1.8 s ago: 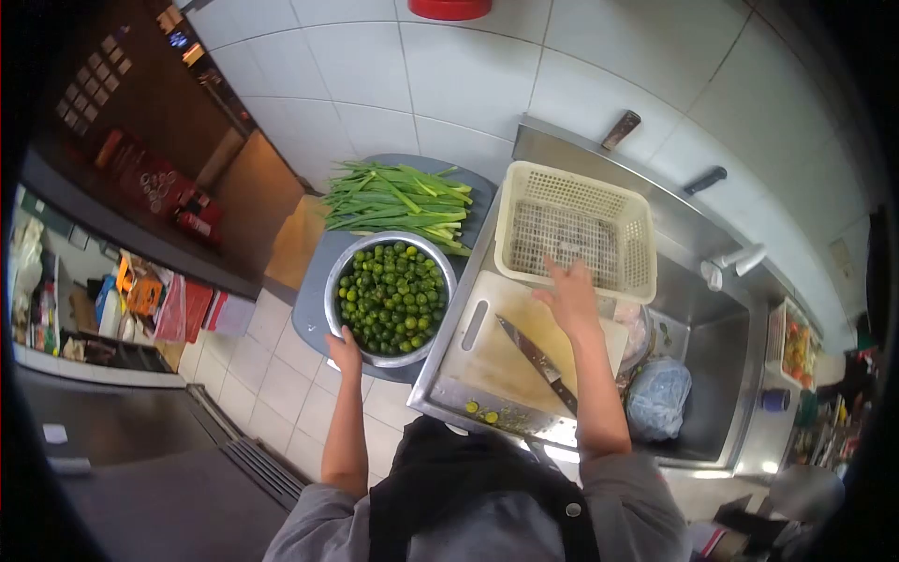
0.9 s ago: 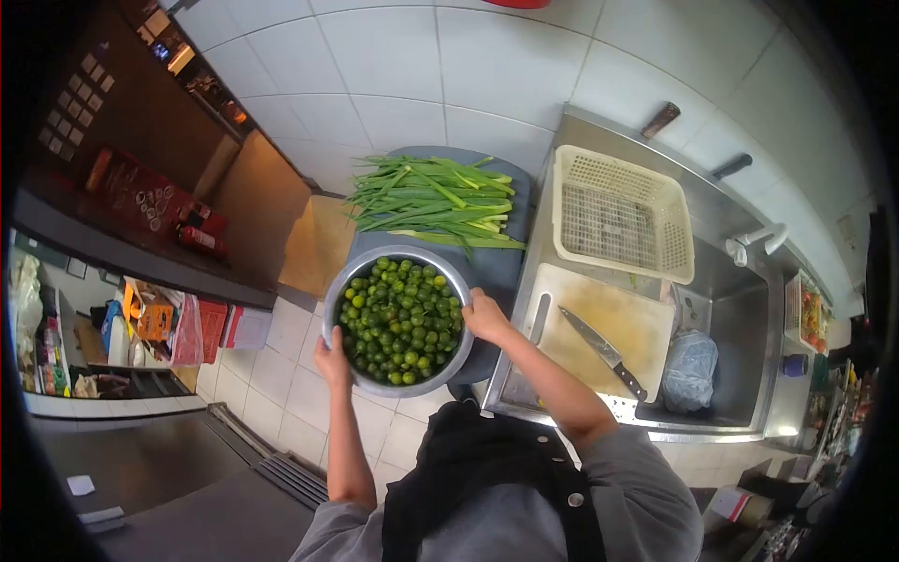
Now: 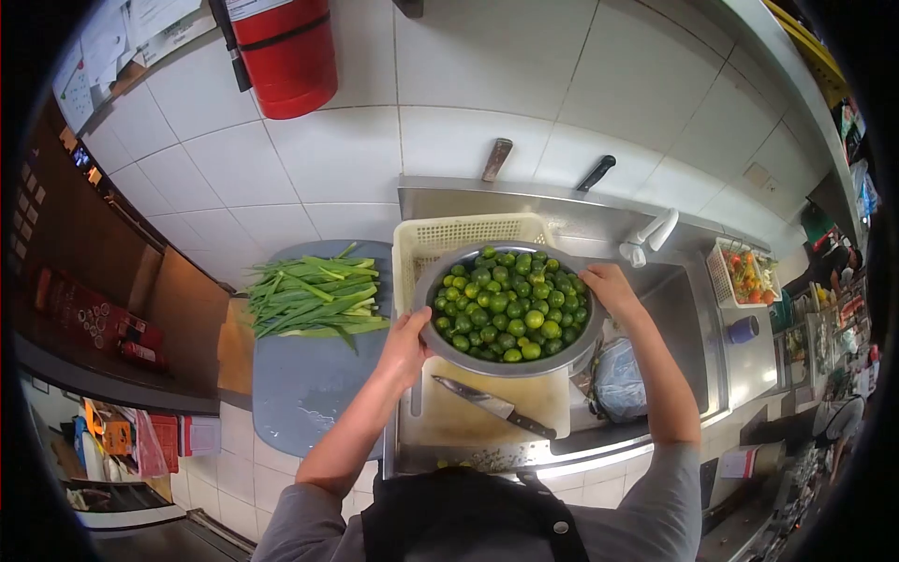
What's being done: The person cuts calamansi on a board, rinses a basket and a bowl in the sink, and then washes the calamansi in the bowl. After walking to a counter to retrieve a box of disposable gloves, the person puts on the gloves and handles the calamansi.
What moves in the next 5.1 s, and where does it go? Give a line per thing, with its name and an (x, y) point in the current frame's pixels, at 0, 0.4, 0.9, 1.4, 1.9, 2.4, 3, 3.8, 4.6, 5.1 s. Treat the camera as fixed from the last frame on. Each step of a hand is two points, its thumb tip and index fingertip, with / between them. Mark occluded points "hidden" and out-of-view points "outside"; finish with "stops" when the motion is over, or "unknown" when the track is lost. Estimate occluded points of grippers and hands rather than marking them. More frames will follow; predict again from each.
stainless steel mixing bowl: (508, 309) (503, 303) (525, 291) (532, 279) (563, 295) (608, 375) (611, 332) (622, 304) (616, 319) (617, 324)
pile of green calamansi: (508, 306) (499, 278) (475, 267) (476, 283) stops
left hand: (424, 302)/(434, 305) (425, 280)/(437, 282) (434, 291)/(446, 294) (444, 318)/(443, 323) (446, 330)/(450, 341) (568, 399)/(571, 405) (592, 357)/(589, 353) (594, 319)/(593, 314) (594, 329)/(581, 316) (585, 342)/(579, 344)
right hand: (581, 269)/(581, 277) (553, 257)/(559, 267) (561, 239)/(579, 239) (571, 201)/(566, 194) (593, 214)/(613, 199) (680, 326)/(684, 334) (622, 251)/(629, 252) (602, 291)/(600, 275) (646, 357)/(646, 349) (660, 333)/(660, 340)

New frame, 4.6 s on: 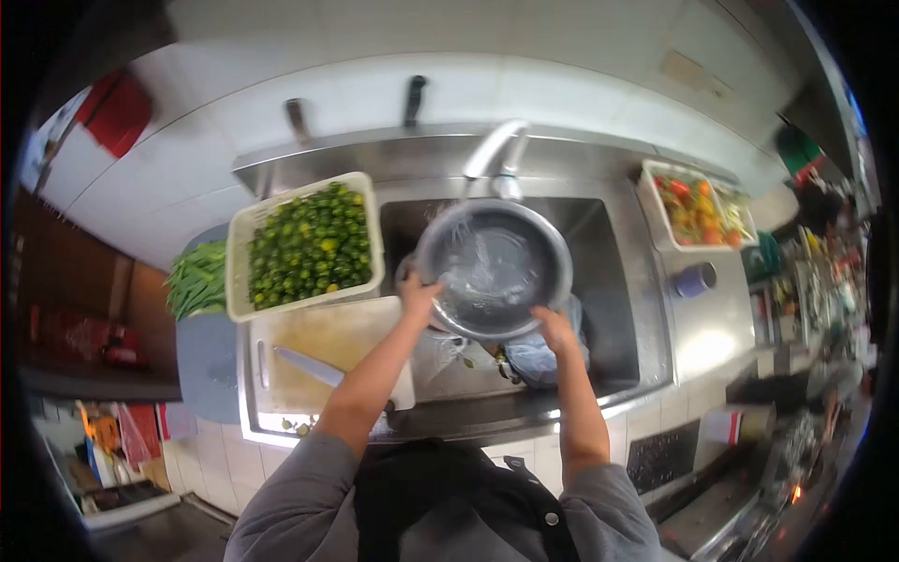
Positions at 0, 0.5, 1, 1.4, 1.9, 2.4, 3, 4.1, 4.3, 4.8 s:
stainless steel mixing bowl: (493, 270) (494, 275) (492, 286) (461, 266) (493, 281) (346, 336) (198, 364) (205, 363) stops
dark-handled chef's knife: (320, 371) (320, 371) (320, 371) (320, 371) (320, 371) (320, 371) (320, 371) (332, 381) (402, 371) (458, 320)
left hand: (445, 283)/(434, 269) (444, 299)/(445, 301) (443, 308)/(440, 305) (434, 300)/(438, 302) (432, 325)/(408, 278) (245, 380)/(216, 357) (188, 407)/(182, 399) (260, 377)/(258, 365) (291, 387)/(288, 368) (464, 321)/(467, 326)
right hand: (532, 316)/(533, 306) (538, 286)/(541, 295) (539, 283)/(544, 275) (495, 185)/(515, 182) (551, 250)/(549, 237) (546, 339)/(548, 303) (460, 375)/(470, 354) (367, 402)/(377, 386) (431, 410)/(446, 396) (507, 253)/(514, 250)

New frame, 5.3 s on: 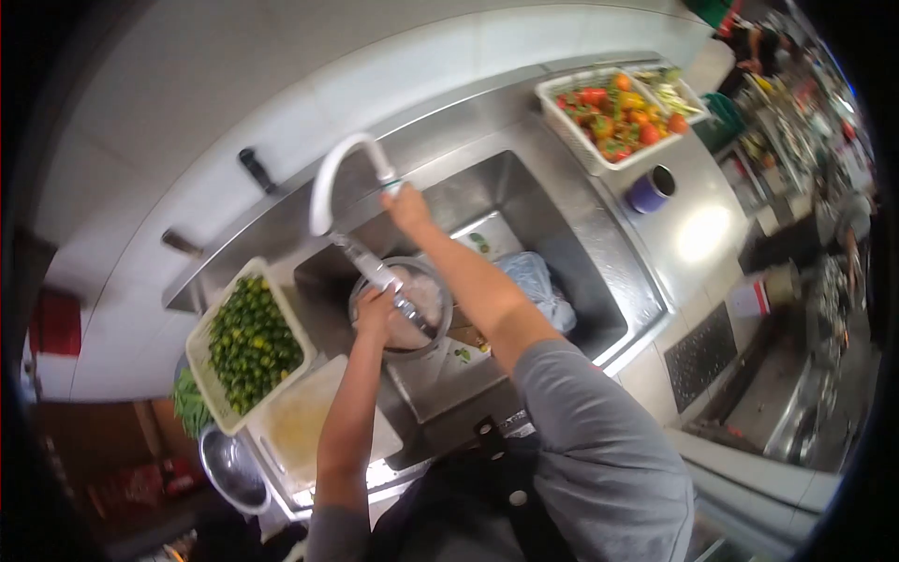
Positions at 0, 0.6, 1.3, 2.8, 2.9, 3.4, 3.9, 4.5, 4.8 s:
dark-handled chef's knife: (385, 282) (386, 269) (393, 277) (393, 285) (387, 285) (395, 287) (473, 286) (600, 243) (600, 243)
stained white cutting board: (312, 426) (312, 426) (312, 426) (312, 426) (312, 426) (312, 426) (312, 426) (322, 431) (333, 417)
left hand: (393, 282)/(394, 282) (387, 258)/(379, 262) (337, 236)/(346, 242) (359, 253)/(365, 267) (346, 252)/(353, 265) (384, 277)/(379, 279) (332, 270)/(339, 271) (281, 461)/(275, 458) (300, 460)/(294, 456)
right hand: (379, 191)/(400, 188) (416, 309)/(426, 303) (428, 315)/(442, 313) (423, 305)/(429, 296) (427, 305)/(429, 308) (428, 302)/(419, 314) (499, 306)/(499, 299) (462, 309)/(457, 298) (378, 383)/(378, 375)

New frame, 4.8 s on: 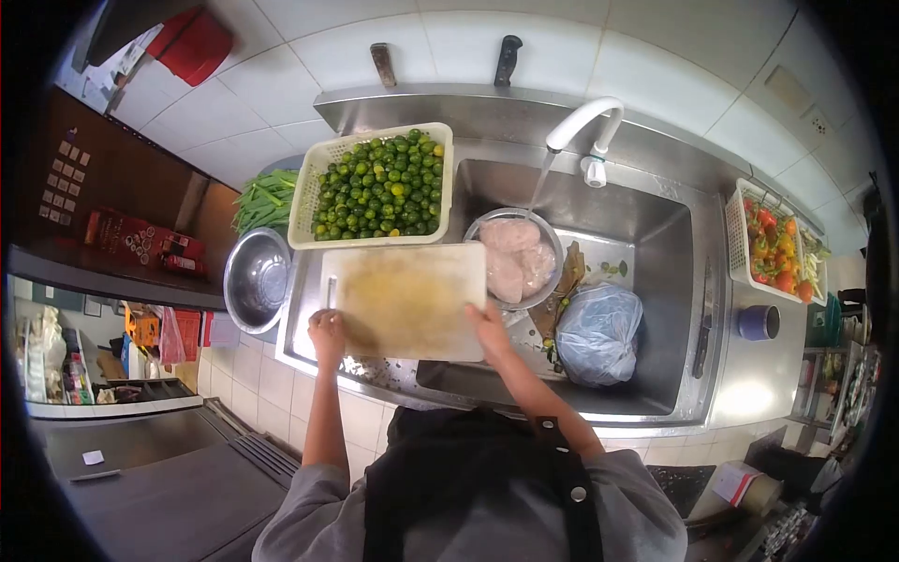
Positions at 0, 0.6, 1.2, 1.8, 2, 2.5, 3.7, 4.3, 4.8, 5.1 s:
stained white cutting board: (403, 301) (555, 247) (560, 209) (529, 240) (516, 225) (331, 42) (353, 92) stops
left hand: (338, 315)/(334, 308) (493, 234)/(502, 237) (562, 160)/(542, 168) (506, 244)/(478, 239) (472, 228)/(453, 221) (220, 45)/(194, 49) (308, 122)/(294, 89) (319, 226)/(302, 212) (291, 251)/(269, 228) (282, 320)/(278, 307)
right hand: (471, 302)/(471, 296) (621, 236)/(628, 226) (601, 160)/(590, 155) (600, 158)/(585, 173) (595, 173)/(577, 176) (608, 163)/(588, 161) (578, 193)/(573, 195) (395, 255)/(393, 233) (294, 324)/(293, 321) (360, 379)/(359, 373)

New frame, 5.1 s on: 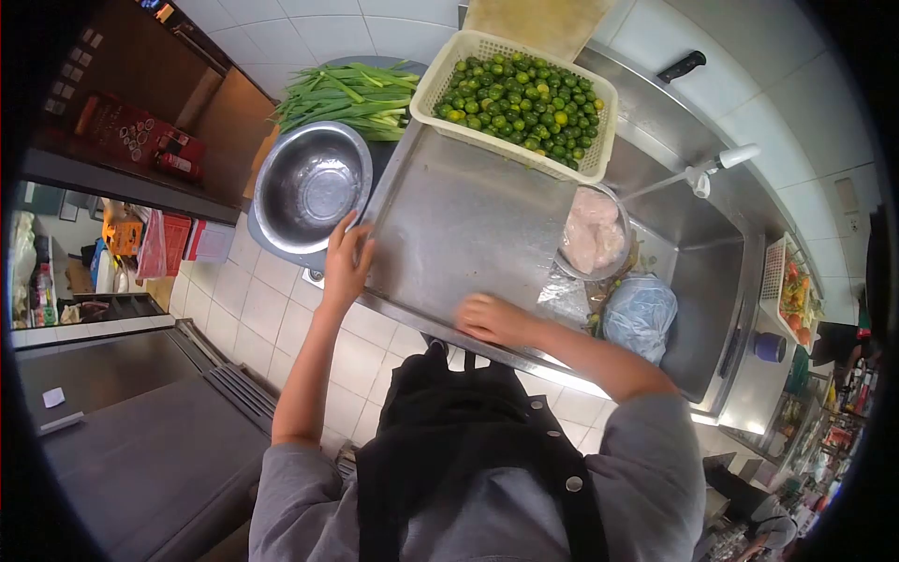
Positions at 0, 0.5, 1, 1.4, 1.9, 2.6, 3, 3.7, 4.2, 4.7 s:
left hand: (372, 240)/(368, 222) (382, 300)/(377, 283) (331, 338)/(332, 327) (320, 338)/(323, 329) (319, 322)/(322, 313) (438, 244)/(444, 235) (439, 229)/(423, 195) (468, 170)/(460, 153) (584, 197)/(579, 189) (447, 244)/(445, 206)
right hand: (468, 330)/(465, 323) (508, 227)/(499, 208) (542, 277)/(532, 271) (465, 180)/(464, 160) (375, 249)/(373, 246) (575, 350)/(576, 346) (625, 386)/(633, 379) (600, 153)/(599, 156) (601, 132)/(600, 139) (607, 181)/(590, 180)

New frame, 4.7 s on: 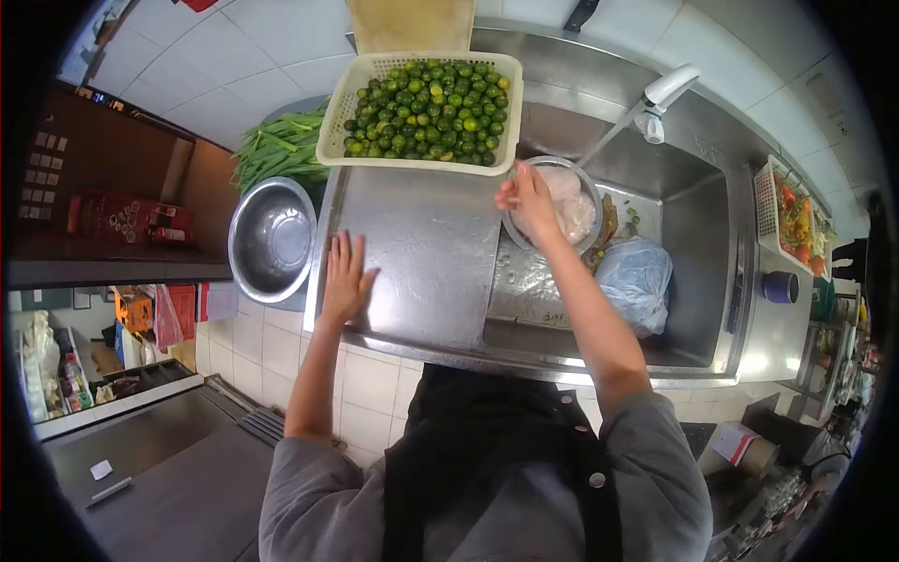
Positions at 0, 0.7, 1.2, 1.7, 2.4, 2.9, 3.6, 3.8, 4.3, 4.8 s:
left hand: (382, 269)/(370, 234) (526, 306)/(538, 266) (586, 207)/(588, 186) (639, 124)/(635, 123) (533, 257)/(542, 248) (538, 300)/(549, 276) (609, 324)/(609, 318) (695, 375)/(689, 382) (766, 371)/(775, 339) (793, 305)/(791, 282)
right hand: (519, 163)/(506, 166) (617, 134)/(608, 128) (617, 112)/(607, 111) (639, 126)/(661, 125) (644, 268)/(643, 264) (642, 268)/(646, 262) (609, 352)/(603, 325) (674, 416)/(692, 385) (719, 464)/(722, 458) (656, 472)/(657, 469)

